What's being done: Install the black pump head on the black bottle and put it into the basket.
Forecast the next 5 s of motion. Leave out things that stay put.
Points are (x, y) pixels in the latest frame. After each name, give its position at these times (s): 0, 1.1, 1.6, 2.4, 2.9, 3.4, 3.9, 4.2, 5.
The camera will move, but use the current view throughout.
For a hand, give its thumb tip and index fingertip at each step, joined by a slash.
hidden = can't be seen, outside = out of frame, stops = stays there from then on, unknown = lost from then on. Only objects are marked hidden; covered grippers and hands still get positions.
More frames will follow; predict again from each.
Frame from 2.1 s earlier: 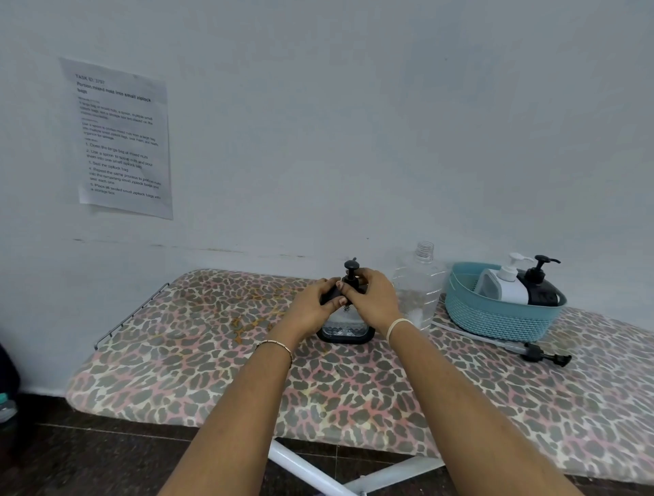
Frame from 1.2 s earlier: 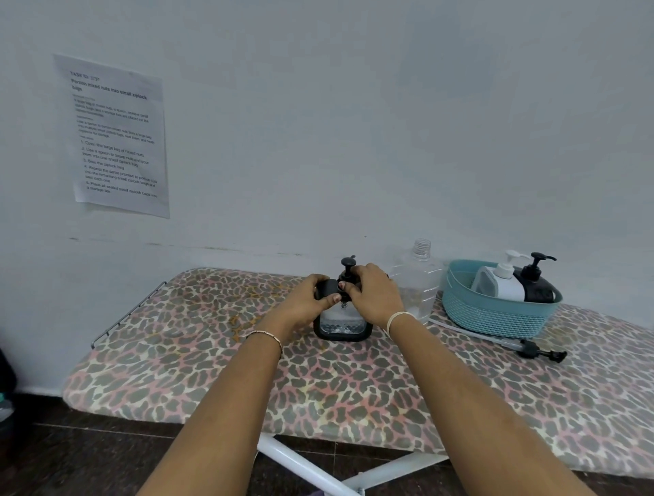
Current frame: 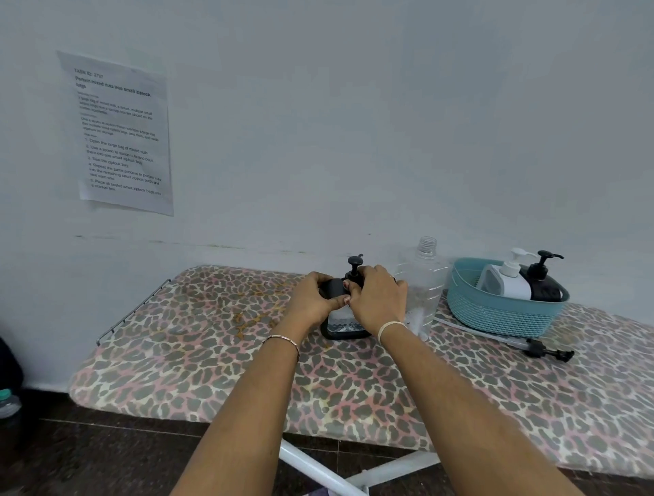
black pump bottle: (345, 311) (349, 322) (417, 337) (502, 257) (498, 258) (491, 274) (486, 283) stops
left hand: (350, 298)/(329, 278) (357, 319)/(332, 310) (441, 340)/(412, 344) (540, 254)/(497, 260) (532, 245)/(489, 253) (527, 275)/(480, 273) (514, 287)/(467, 280) (501, 282)/(481, 264) (500, 283)/(483, 268)
right hand: (351, 277)/(359, 270) (375, 309)/(382, 284) (433, 336)/(443, 313) (531, 280)/(527, 269) (520, 288)/(527, 276) (516, 289)/(521, 281) (518, 291)/(521, 282) (518, 291)/(520, 281) (522, 286)/(520, 279)

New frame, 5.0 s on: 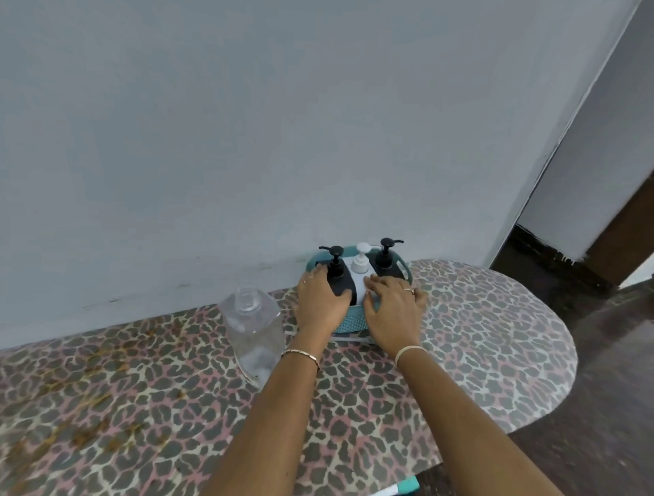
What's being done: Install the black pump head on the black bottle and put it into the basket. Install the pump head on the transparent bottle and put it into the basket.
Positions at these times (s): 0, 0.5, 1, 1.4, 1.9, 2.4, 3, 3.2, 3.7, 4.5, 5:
black pump head with long tube: (393, 341) (393, 341) (393, 341) (393, 341) (393, 341) (393, 341) (393, 341) (394, 339) (421, 344) (454, 255) (392, 169)
left hand: (349, 290)/(334, 270) (346, 273)/(325, 258) (340, 272)/(329, 264) (344, 270)/(326, 262) (366, 295)/(327, 266) (360, 295)/(320, 264) (347, 318)/(319, 280) (350, 320)/(320, 278) (352, 335)/(317, 292) (241, 351)/(205, 322) (272, 338)/(228, 304)
right hand: (369, 290)/(368, 277) (384, 285)/(396, 266) (385, 280)/(400, 271) (386, 281)/(400, 275) (380, 285)/(401, 270) (409, 295)/(431, 282) (387, 318)/(408, 331) (378, 337)/(394, 338) (396, 346)/(412, 345) (422, 254)/(457, 249) (363, 176)/(388, 171)

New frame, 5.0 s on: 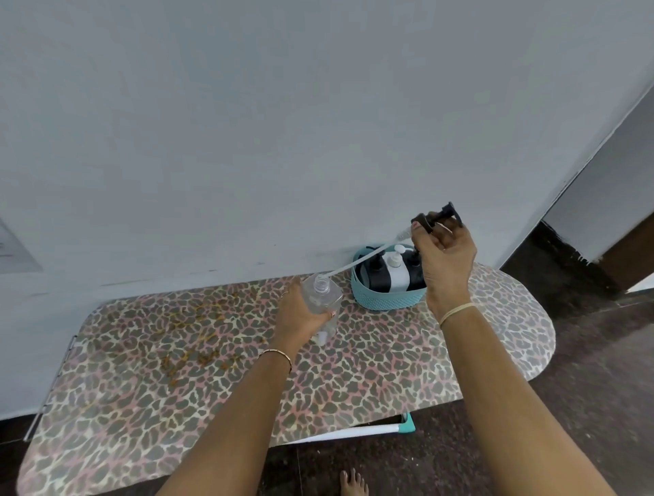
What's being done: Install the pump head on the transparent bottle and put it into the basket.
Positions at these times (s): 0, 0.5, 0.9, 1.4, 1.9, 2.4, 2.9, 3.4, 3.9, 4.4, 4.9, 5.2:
black pump head with long tube: (435, 218) (369, 218) (337, 248) (333, 256) (325, 259) (321, 251) (317, 246) (314, 243) stops
left hand: (336, 312)/(305, 285) (345, 305)/(313, 279) (339, 299)/(309, 267) (346, 297)/(315, 268) (336, 301)/(316, 266) (338, 302)/(317, 265) (330, 292)/(316, 258) (330, 287)/(311, 255) stops
right hand: (416, 224)/(432, 217) (357, 233)/(366, 211) (329, 268)/(329, 249) (323, 275)/(329, 263) (327, 273)/(326, 260) (308, 270)/(326, 265) (330, 260)/(328, 249) (311, 260)/(313, 248) (311, 253)/(311, 244) (310, 254)/(313, 247) (311, 254)/(315, 248) (312, 254)/(308, 244)

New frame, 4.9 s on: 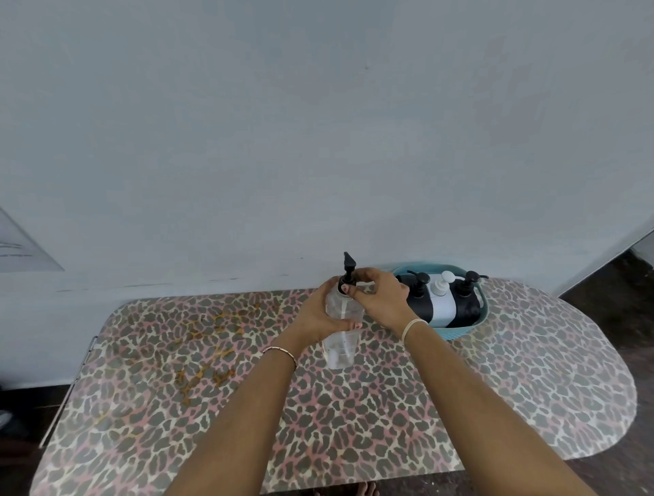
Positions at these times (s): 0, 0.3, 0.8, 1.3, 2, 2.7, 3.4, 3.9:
transparent plastic bottle: (342, 326) (341, 327) (339, 326) (345, 325) (357, 317) (358, 326) (362, 329) (365, 346)
black pump head with long tube: (348, 272) (346, 271) (342, 270) (346, 266) (367, 272) (374, 276) (372, 279) (381, 307)
left hand: (358, 323)/(344, 279) (357, 321)/(342, 278) (357, 322)/(334, 277) (366, 317)/(340, 282) (371, 315)/(346, 284) (381, 327)/(365, 283) (381, 324)/(366, 290) (381, 354)/(369, 302)
right hand: (342, 282)/(348, 274) (343, 281)/(339, 267) (337, 280)/(336, 270) (343, 277)/(346, 273) (364, 285)/(368, 281) (368, 291)/(370, 284) (369, 294)/(369, 282) (368, 299)/(366, 275)

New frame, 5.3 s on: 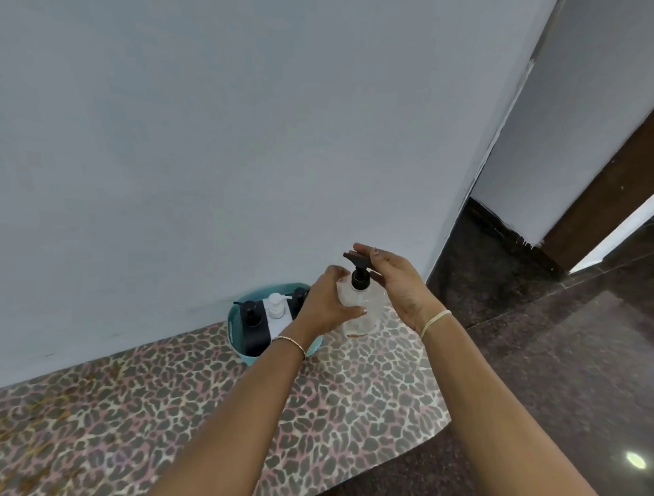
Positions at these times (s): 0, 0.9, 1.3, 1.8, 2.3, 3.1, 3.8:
transparent plastic bottle: (361, 304) (356, 289) stops
black pump head with long tube: (361, 270) (355, 258) stops
left hand: (367, 308)/(349, 276) (363, 290)/(340, 262) (361, 289)/(337, 255) (264, 291)/(250, 276) (239, 346)/(238, 332) (244, 350)/(235, 334) (243, 352)/(241, 339)
right hand: (370, 250)/(352, 249) (364, 281)/(367, 259) (364, 280)/(371, 258) (350, 323)/(354, 323) (318, 322)/(314, 314) (327, 298)/(379, 282) (331, 298)/(374, 279)

